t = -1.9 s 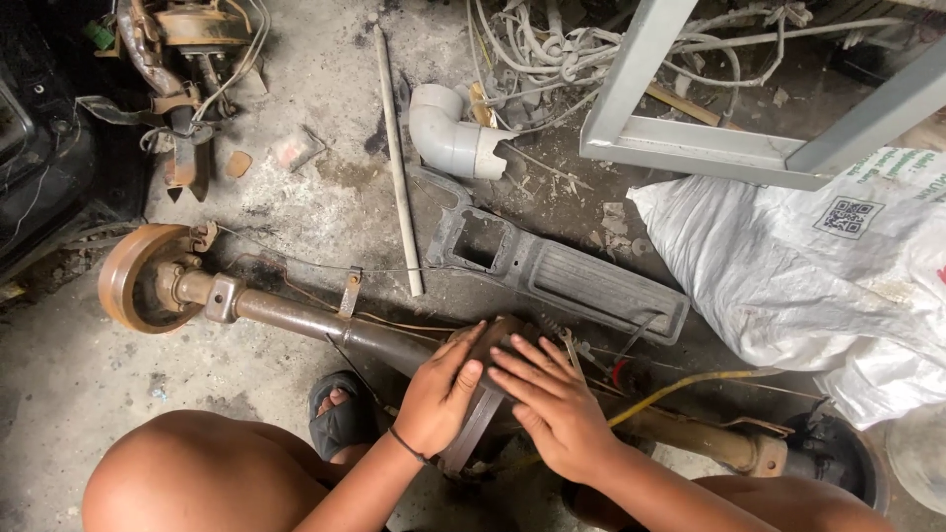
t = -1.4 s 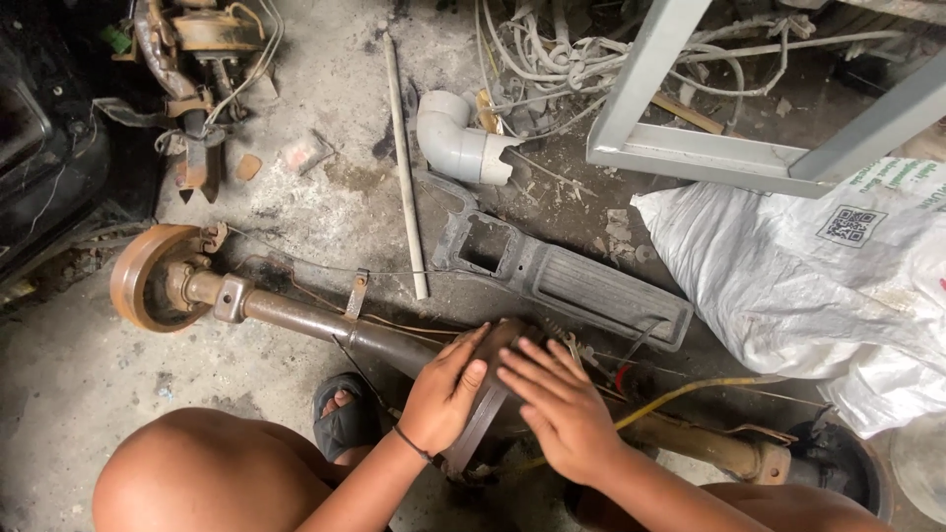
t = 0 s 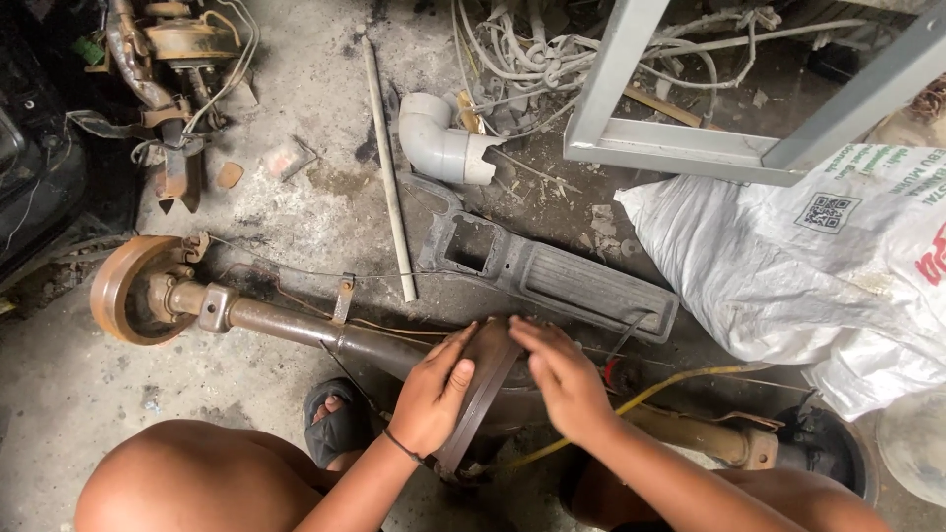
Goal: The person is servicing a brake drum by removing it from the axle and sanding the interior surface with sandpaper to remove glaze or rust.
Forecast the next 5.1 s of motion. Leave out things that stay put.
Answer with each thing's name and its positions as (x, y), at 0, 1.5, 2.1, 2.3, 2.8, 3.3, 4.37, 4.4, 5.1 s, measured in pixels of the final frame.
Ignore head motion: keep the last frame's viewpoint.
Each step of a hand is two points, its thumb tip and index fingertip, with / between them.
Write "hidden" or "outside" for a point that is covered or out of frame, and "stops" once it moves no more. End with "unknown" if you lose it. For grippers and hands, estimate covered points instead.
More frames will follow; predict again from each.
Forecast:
right hand: (528, 358)/(511, 331) (542, 350)/(532, 320) (526, 369)/(505, 338) (529, 363)/(512, 330) (521, 380)/(494, 352) (529, 360)/(509, 327) (532, 348)/(517, 318) (531, 350)/(516, 318) (497, 418)/(475, 379)

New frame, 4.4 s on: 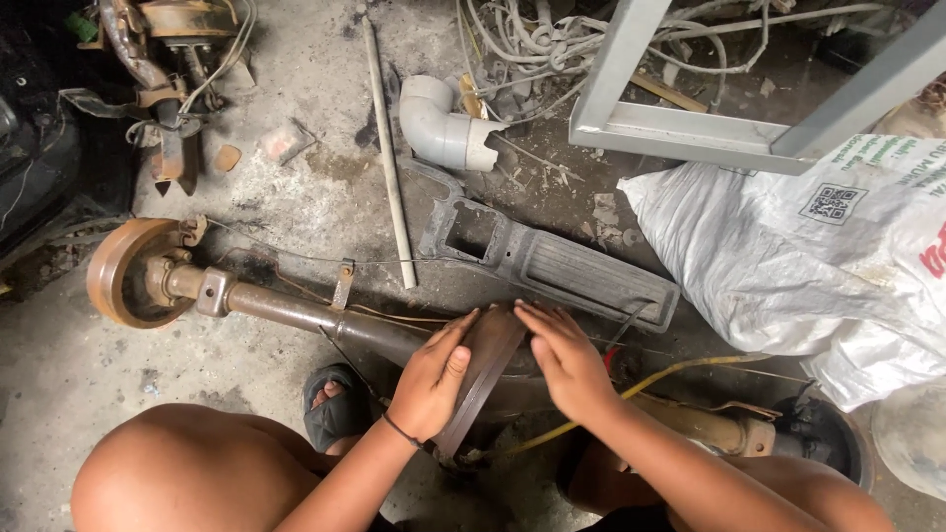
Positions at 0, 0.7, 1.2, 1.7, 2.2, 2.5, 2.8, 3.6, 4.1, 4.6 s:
small piece of sandpaper: hidden hidden hidden hidden hidden hidden hidden hidden (535, 339) (485, 377)
right hand: (531, 339)/(517, 307) (496, 405)/(474, 366) (499, 407)/(481, 369) (495, 417)/(471, 377) (501, 389)/(478, 354) (520, 363)/(502, 329) (504, 396)/(481, 355) (500, 405)/(480, 369) (550, 329)/(552, 324) (488, 438)/(468, 410)

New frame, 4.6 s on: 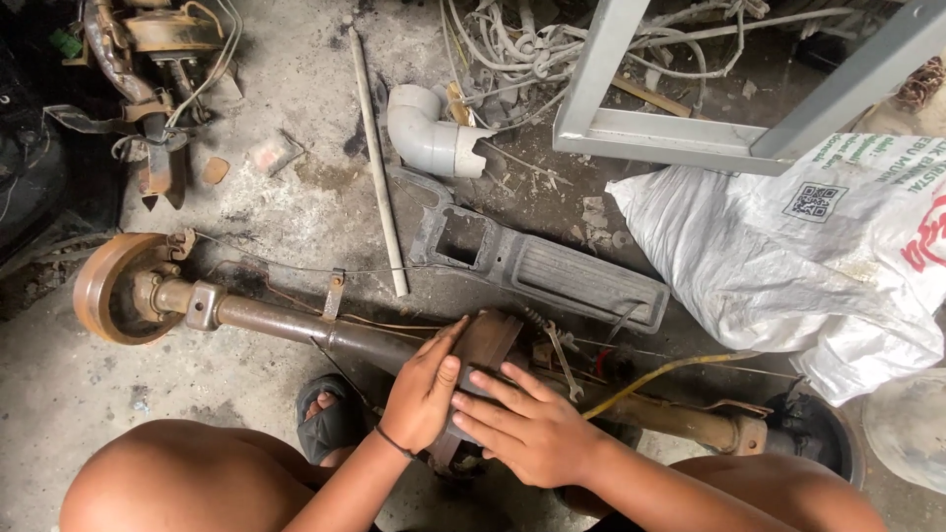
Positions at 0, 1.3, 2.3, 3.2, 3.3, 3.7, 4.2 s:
small piece of sandpaper: (473, 384) hidden hidden hidden hidden hidden (536, 349)
left hand: (455, 358)/(468, 321) (458, 360)/(470, 319) (453, 363)/(470, 320) (468, 374)/(476, 322) (472, 375)/(478, 321) (466, 368)/(473, 322) (471, 366)/(477, 320)
right hand: (477, 445)/(456, 418) (526, 334)/(514, 306) (490, 419)/(465, 380) (509, 389)/(487, 354) (528, 344)/(515, 313) (501, 417)/(484, 380) (540, 332)/(532, 317)

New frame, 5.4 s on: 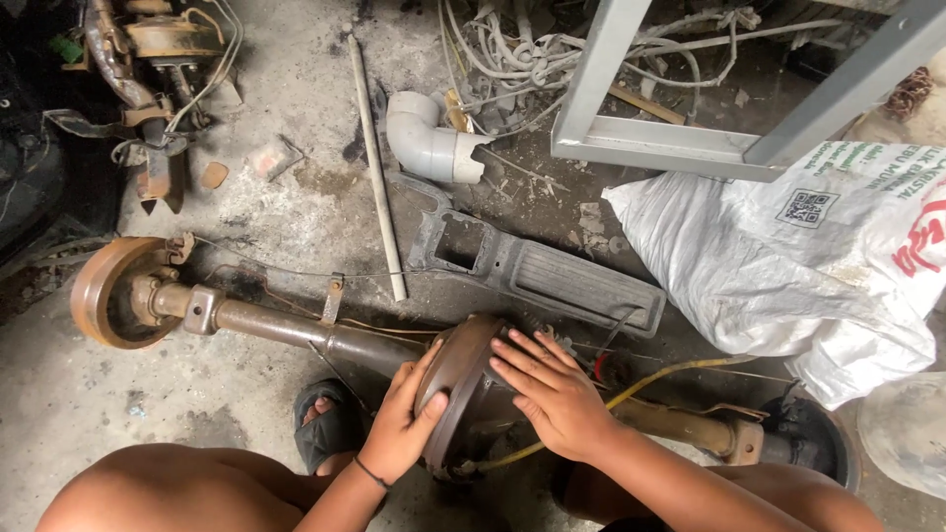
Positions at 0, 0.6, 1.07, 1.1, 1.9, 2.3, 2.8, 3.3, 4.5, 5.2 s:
rusty brake drum with bolt holes: (460, 392) (473, 398) (472, 399) (470, 398) (469, 398) (468, 394) (466, 395) (486, 403) (473, 378) (476, 374)
small piece of sandpaper: hidden hidden hidden hidden (538, 339) (539, 335) (550, 278) stops
left hand: (442, 394)/(438, 342) (483, 344)/(473, 322) (482, 391)/(462, 338) (479, 393)/(463, 342) (464, 338)/(451, 337) (457, 332)/(447, 334) (461, 334)/(437, 339) (456, 341)/(456, 336) (443, 322)/(420, 332) (451, 324)/(431, 329)
right hand: (513, 393)/(490, 361) (527, 366)/(506, 333) (532, 368)/(511, 337) (533, 369)/(512, 338) (549, 329)/(544, 327) (554, 322)/(555, 324) (516, 356)/(503, 344) (483, 412)/(487, 385) (502, 334)/(513, 330) (510, 336)/(517, 334)

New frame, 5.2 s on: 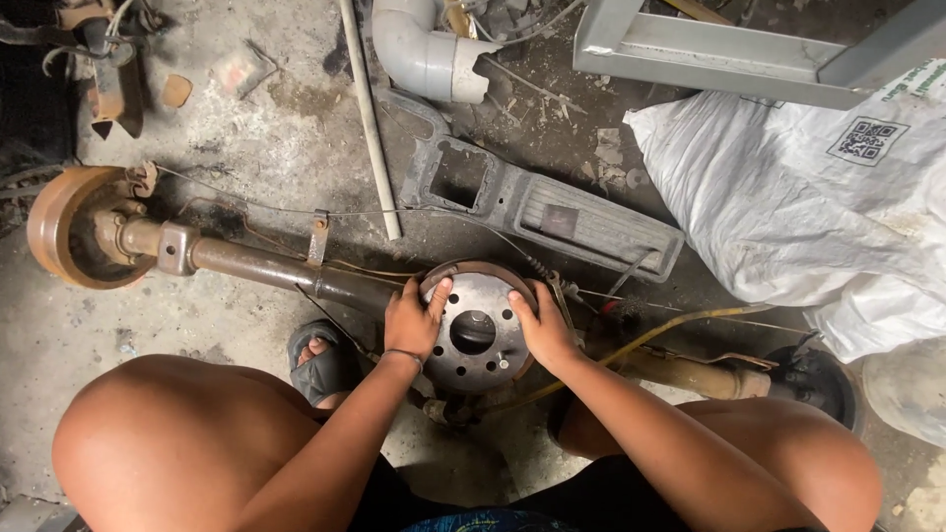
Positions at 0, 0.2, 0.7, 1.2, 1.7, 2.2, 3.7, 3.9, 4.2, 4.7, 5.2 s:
metal combination wrench: (562, 303) (562, 303) (562, 303) (562, 303) (557, 309) (518, 370) (541, 372) (527, 378) (524, 372) (522, 369) (521, 355)
left hand: (447, 276)/(426, 278) (447, 281)/(423, 286) (470, 314)/(453, 275) (510, 380)/(498, 359) (499, 373)/(493, 363) (498, 365)/(494, 361) (509, 369)/(495, 350) (508, 361)/(498, 349) stops
right hand: (511, 290)/(520, 286) (509, 294)/(519, 289) (506, 299)/(520, 291) (508, 297)/(526, 286) (558, 323)/(568, 321) (511, 382)/(517, 351) (566, 365)/(555, 361) (548, 365)/(536, 362) (543, 356)/(534, 354) (539, 347)/(535, 350) (531, 331)/(532, 337)

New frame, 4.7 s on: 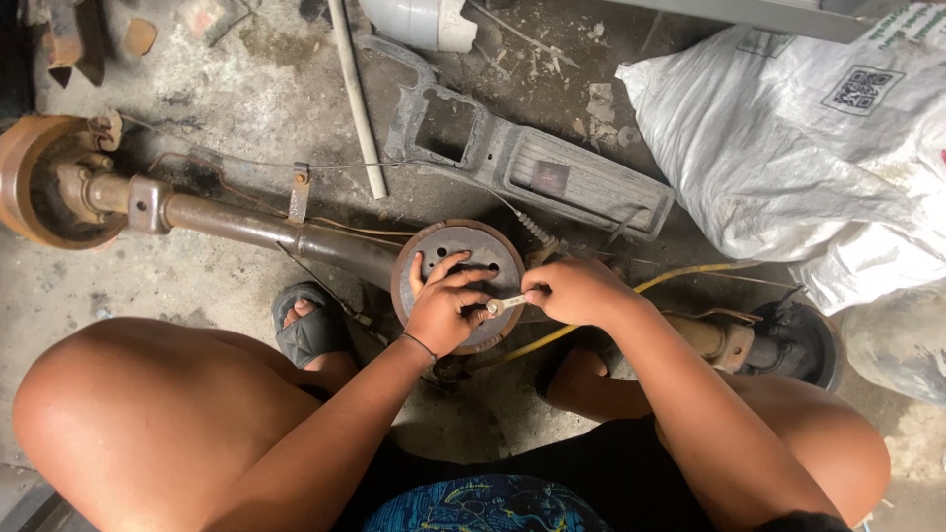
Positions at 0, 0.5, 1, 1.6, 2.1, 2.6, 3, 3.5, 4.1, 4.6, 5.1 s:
metal combination wrench: (516, 301) (512, 290) (503, 343) (516, 312) (482, 380) (518, 297) (518, 294) (519, 298) (519, 300) (518, 300) (481, 358)
right hand: (531, 294)/(527, 300) (522, 280)/(524, 287) (500, 356)/(501, 352) (529, 314)/(522, 326) (480, 364)/(479, 356) (528, 293)/(528, 304) (527, 283)/(530, 298) (528, 295)/(524, 309) (532, 294)/(521, 304) (531, 296)/(524, 308) (479, 346)/(481, 339)

